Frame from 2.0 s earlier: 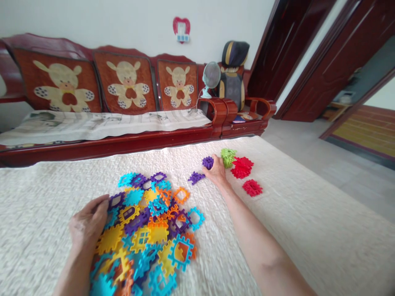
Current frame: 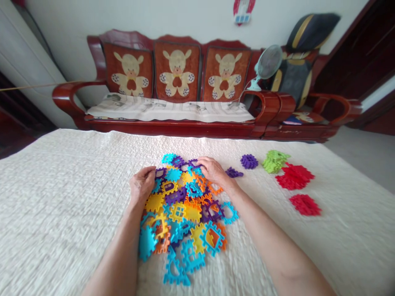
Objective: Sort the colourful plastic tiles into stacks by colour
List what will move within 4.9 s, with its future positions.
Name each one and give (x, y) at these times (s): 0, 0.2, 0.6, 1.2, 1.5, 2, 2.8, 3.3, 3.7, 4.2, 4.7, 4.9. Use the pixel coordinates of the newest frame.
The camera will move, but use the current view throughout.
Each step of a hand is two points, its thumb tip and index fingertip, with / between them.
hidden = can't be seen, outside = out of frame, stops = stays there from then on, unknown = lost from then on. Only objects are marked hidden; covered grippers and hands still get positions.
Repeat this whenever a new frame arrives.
purple tile with wide opening: (194, 163) (197, 159) (241, 174) (242, 181) (244, 183) (251, 181) (255, 176) (248, 159) stops
left hand: (152, 171)/(154, 169) (153, 172)/(154, 169) (153, 172)/(153, 169) (153, 173)/(152, 170) (152, 173)/(152, 170) (152, 172)/(152, 170) (153, 172)/(154, 170) (153, 172)/(153, 170) (153, 172)/(153, 169) (151, 172)/(154, 170) (138, 184)/(145, 178) (139, 187)/(144, 184)
right hand: (202, 167)/(194, 165) (204, 165)/(197, 162) (247, 174)/(239, 170) (239, 182)/(248, 180) (245, 190)/(247, 180) (249, 182)/(255, 176) (253, 180)/(255, 169) (248, 160)/(252, 148) (252, 202)/(249, 189) (259, 212)/(259, 200) stops

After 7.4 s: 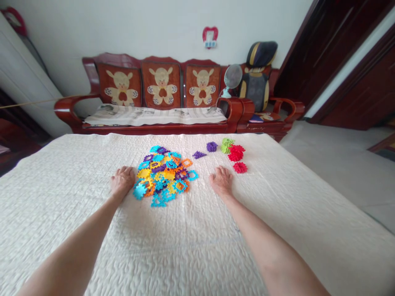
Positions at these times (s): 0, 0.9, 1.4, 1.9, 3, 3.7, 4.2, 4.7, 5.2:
purple patterned square tile: (162, 150) (162, 150) (162, 150) (162, 150) (162, 150) (162, 150) (162, 150) (161, 150) (170, 147)
left hand: (132, 171)/(135, 171) (132, 171)/(135, 171) (132, 171)/(135, 170) (132, 171)/(134, 170) (137, 162)/(139, 162) stops
right hand: (213, 174)/(215, 170) (213, 175)/(215, 170) (213, 175)/(215, 170) (213, 175)/(215, 170) (214, 176)/(215, 171) (199, 172)/(196, 168) (169, 170)/(166, 166) (160, 152)/(163, 148) (168, 148)/(169, 145)

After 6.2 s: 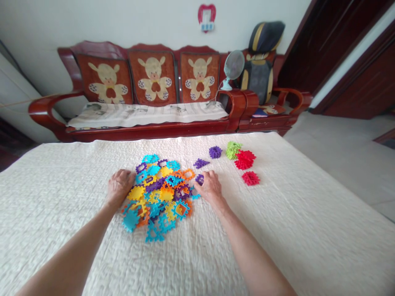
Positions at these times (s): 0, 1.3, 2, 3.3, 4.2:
purple patterned square tile: (200, 179) (214, 149) stops
purple square frame tile: (183, 192) (183, 192) (183, 192) (191, 188) (201, 183)
left hand: (134, 174)/(132, 175) (134, 175)/(132, 175) (133, 174)/(132, 175) (131, 183)/(135, 182) (130, 184)/(134, 182)
right hand: (195, 182)/(201, 176) (212, 151)/(217, 145) (212, 152)/(215, 145) (189, 191)/(189, 188) (210, 187)/(204, 178)

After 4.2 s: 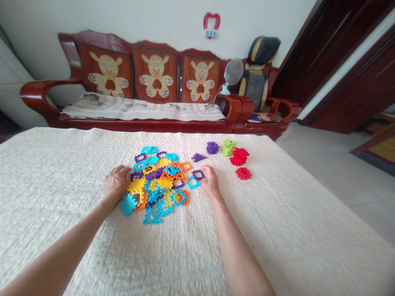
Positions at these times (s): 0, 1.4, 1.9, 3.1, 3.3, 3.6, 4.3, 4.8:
purple square frame tile: (198, 174) (202, 171) (203, 173) (201, 160) (202, 159) (201, 172) (215, 176) (219, 172)
right hand: (206, 179)/(201, 170) (200, 176)/(203, 165) (200, 177)/(203, 169) (197, 162)/(202, 156) (198, 162)/(202, 156) (199, 175)/(202, 168) (213, 180)/(216, 175) (218, 176)/(220, 173)

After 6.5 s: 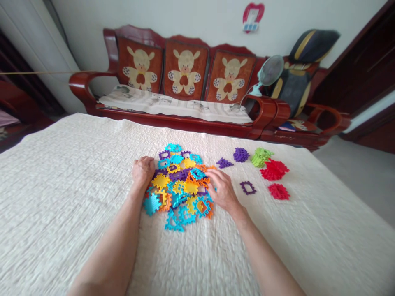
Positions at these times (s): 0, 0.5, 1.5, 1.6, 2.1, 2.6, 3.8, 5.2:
purple four-pane window tile: hidden (192, 175) (191, 175) (192, 172) (220, 176) (230, 181) (242, 151) (242, 152)
right hand: (214, 184)/(206, 174) (204, 191)/(194, 183) (195, 180)/(186, 169) (196, 179)/(187, 165) (219, 185)/(220, 168) (228, 188)/(232, 176) (240, 153)/(244, 148) (237, 156)/(245, 147)

